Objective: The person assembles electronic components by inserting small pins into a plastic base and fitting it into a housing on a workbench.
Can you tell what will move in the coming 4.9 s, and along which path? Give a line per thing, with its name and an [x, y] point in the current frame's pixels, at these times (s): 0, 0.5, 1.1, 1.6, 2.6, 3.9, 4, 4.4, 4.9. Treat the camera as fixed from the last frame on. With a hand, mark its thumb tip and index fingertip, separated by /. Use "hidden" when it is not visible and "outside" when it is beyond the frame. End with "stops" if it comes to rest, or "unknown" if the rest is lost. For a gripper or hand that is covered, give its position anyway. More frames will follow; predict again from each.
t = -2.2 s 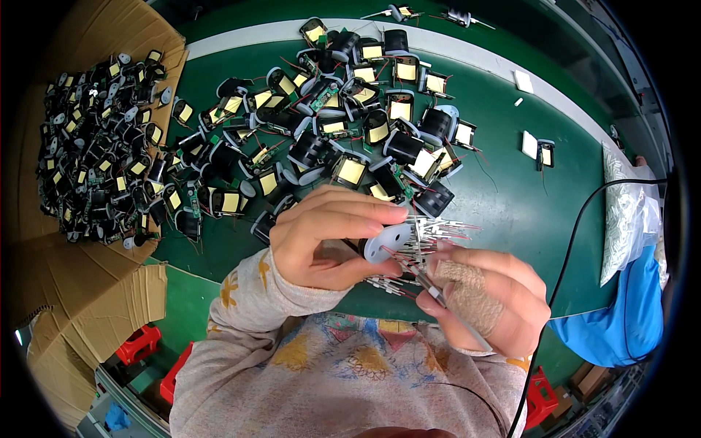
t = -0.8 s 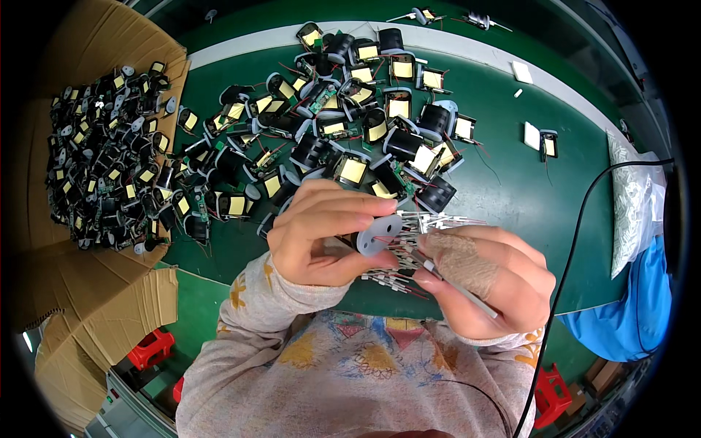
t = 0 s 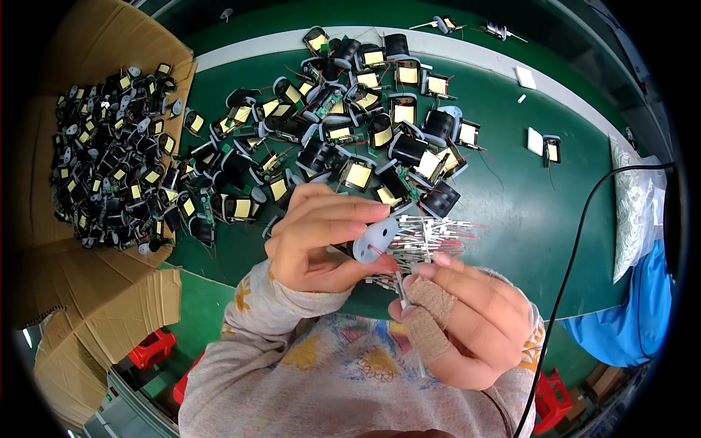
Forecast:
black housing with gray cap: [369, 241] [368, 242] [371, 245] [371, 245] [373, 234] [404, 29] outside [375, 19] [375, 19]
white pin with red wires: [404, 301] [405, 300] [414, 297] [420, 295] [411, 234] [445, 34] outside [402, 24] [402, 24]
black housing with gray cap: [436, 85] [436, 85] [436, 85] [436, 85] [436, 85] [436, 85] [436, 85] [444, 87] [460, 86]
left hand: [399, 268]/[360, 220] [398, 265]/[359, 225] [396, 274]/[368, 223] [395, 279]/[369, 220] [390, 257]/[370, 227] [421, 48]/[412, 23] [398, 5]/outside [407, 91]/[439, 76] [455, 76]/[447, 55]
right hand: [392, 312]/[415, 309] [399, 312]/[418, 309] [407, 306]/[427, 302] [409, 300]/[433, 295] [439, 255]/[430, 231] [537, 130]/[528, 100] [542, 145]/[538, 114] [534, 176]/[540, 145] [429, 234]/[433, 206]

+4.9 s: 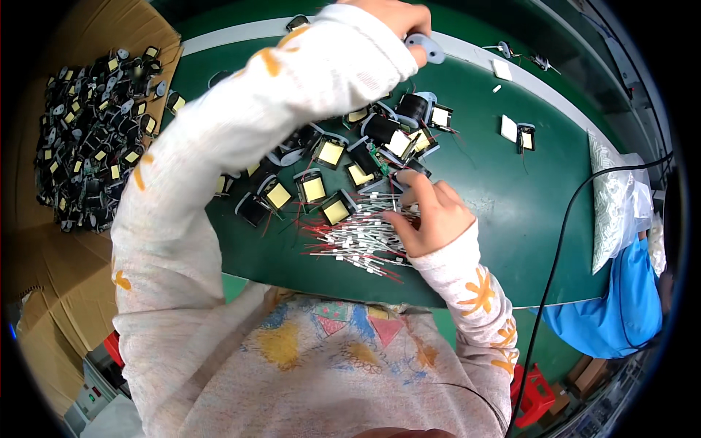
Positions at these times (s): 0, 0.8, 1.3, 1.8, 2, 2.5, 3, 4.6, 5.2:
black housing with gray cap: [421, 48] [375, 235] [371, 226] [351, 198] [355, 201] [353, 204] [361, 198] [350, 201] [347, 201]
white pin with red wires: hidden [422, 202] [420, 194] [446, 235] [428, 241] [420, 239] [409, 240] [399, 237] [383, 248]
left hand: [426, 56]/[419, 38] [381, 259]/[382, 226] [374, 264]/[388, 220] [367, 228]/[348, 169] [370, 220]/[350, 175] [372, 222]/[345, 179] [350, 201]/[354, 189] [363, 210]/[343, 179] [364, 218]/[336, 181]
right hand: [401, 213]/[405, 183] [437, 212]/[433, 161] [404, 218]/[421, 168] [412, 242]/[429, 218] [397, 255]/[409, 229] [391, 248]/[402, 221] [391, 247]/[402, 220] [392, 247]/[401, 216] [387, 258]/[388, 234]

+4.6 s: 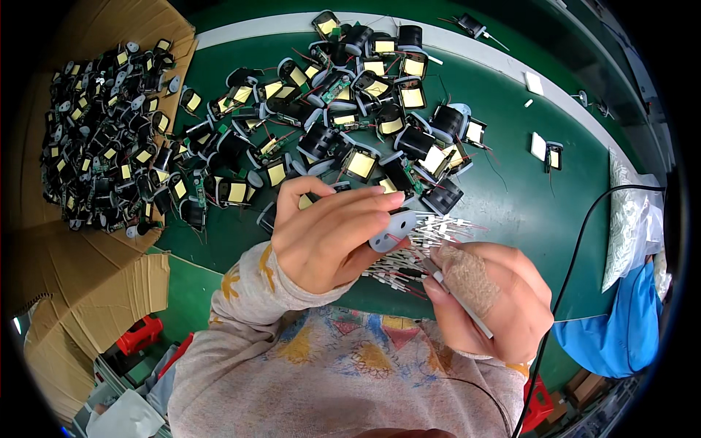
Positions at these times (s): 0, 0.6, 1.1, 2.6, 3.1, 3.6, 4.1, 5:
black housing with gray cap: [390, 232] [387, 230] [392, 235] [399, 204] hidden hidden hidden hidden
white pin with red wires: [440, 277] [423, 287] [413, 244] [454, 214] outside hidden hidden hidden
black housing with gray cap: [410, 37] [410, 37] [410, 37] [410, 37] [410, 37] [419, 38] [373, 172] [408, 268]
left hand: [398, 235]/[386, 211] [397, 242]/[379, 213] [392, 231]/[395, 208] [408, 223]/[404, 197] outside [413, 41]/[427, 29] [355, 172]/[387, 122] [410, 305]/[431, 261]
right hand: [431, 283]/[447, 261] [424, 294]/[432, 277] [426, 254]/[432, 238] [452, 220]/[450, 200] [531, 175]/[539, 152] [530, 193]/[538, 171] [438, 234]/[428, 221] [464, 245]/[492, 199]

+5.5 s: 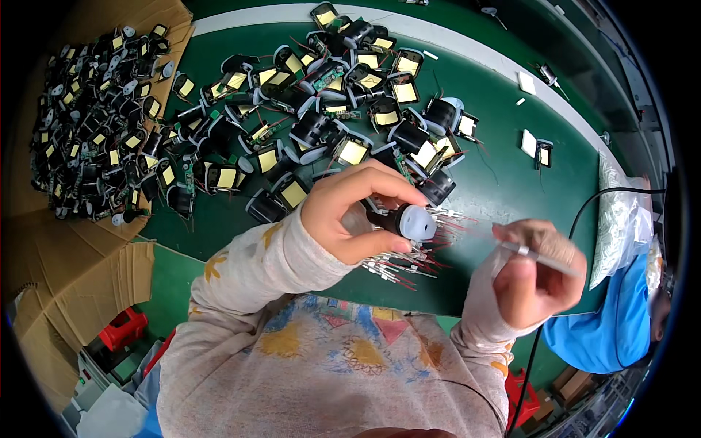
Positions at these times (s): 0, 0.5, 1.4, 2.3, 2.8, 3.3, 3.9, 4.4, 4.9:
black housing with gray cap: [405, 221] [405, 232] [399, 229] [387, 224] [386, 231] [393, 196] outside [467, 12] [467, 12]
white pin with red wires: [522, 251] [471, 279] [445, 284] [419, 225] [419, 236] [451, 201] hidden hidden hidden
black housing with gray cap: [407, 64] [407, 64] [407, 64] [407, 64] [407, 64] [407, 64] [407, 64] [412, 81] [421, 131]
left hand: [405, 255]/[415, 203] [403, 239]/[410, 211] [396, 234]/[397, 205] [391, 237]/[386, 213] [397, 250]/[387, 223] [405, 218]/[397, 189] outside [373, 56]/[392, 54] [396, 155]/[415, 81]
right hand: [503, 254]/[526, 237] [444, 284]/[466, 268] [440, 292]/[448, 283] [445, 248]/[439, 223] [434, 248]/[428, 225] [442, 201]/[436, 187] [513, 180]/[523, 153] [513, 181]/[516, 161] [432, 230]/[423, 215]

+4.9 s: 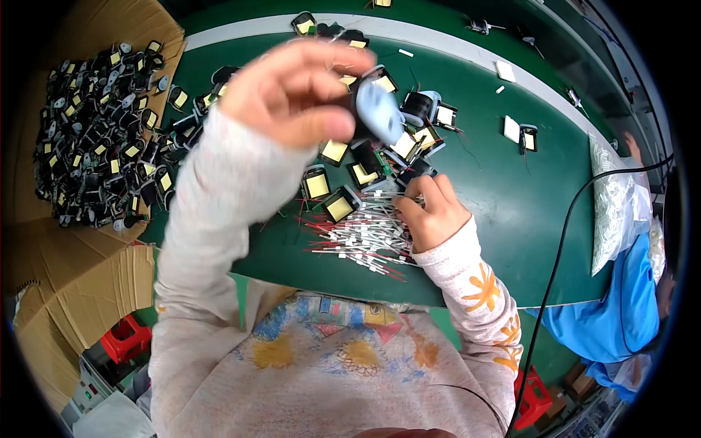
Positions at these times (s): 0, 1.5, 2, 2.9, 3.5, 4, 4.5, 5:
black housing with gray cap: [369, 109] [381, 231] [370, 226] [390, 224] [385, 219] stops
white pin with red wires: hidden [422, 220] [418, 196] [459, 236] [427, 266] [417, 269] stops
left hand: [352, 136]/[367, 69] [376, 246]/[372, 222] [349, 223]/[354, 219] [374, 240]/[371, 218] [373, 239]/[365, 215] [372, 242]/[362, 216] stops
right hand: [417, 221]/[407, 207] [408, 224]/[404, 181] [405, 209]/[407, 194] [434, 241]/[457, 221] [425, 277]/[430, 261] [408, 277]/[426, 269] [411, 286]/[421, 274] unknown

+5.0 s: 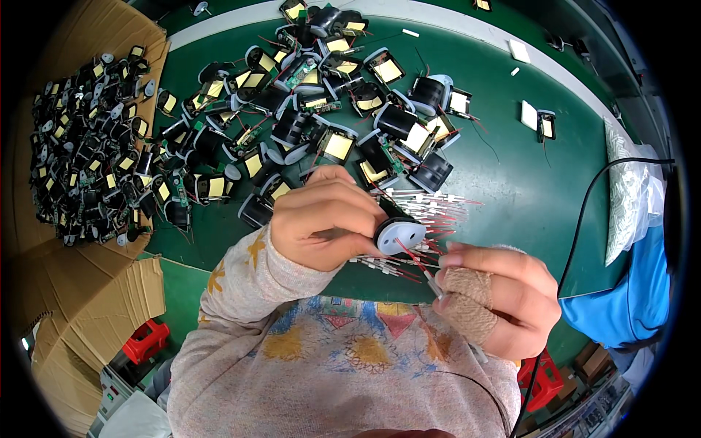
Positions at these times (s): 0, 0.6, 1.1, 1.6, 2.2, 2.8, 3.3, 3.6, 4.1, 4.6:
black housing with gray cap: [398, 232] [398, 232] [398, 234] [398, 234] [388, 215] [388, 207] [394, 239] [399, 244] [422, 173] outside
white pin with red wires: [438, 291] [442, 286] [442, 289] [439, 292] [431, 246] [418, 222] [439, 203] [453, 190] [478, 166] outside
left hand: [384, 251]/[372, 232] [386, 257]/[374, 231] [385, 256]/[373, 235] [383, 257]/[371, 236] [386, 238]/[372, 218] [375, 226]/[377, 213] [383, 250]/[383, 234] [389, 257]/[390, 243] [422, 178]/[425, 162] outside

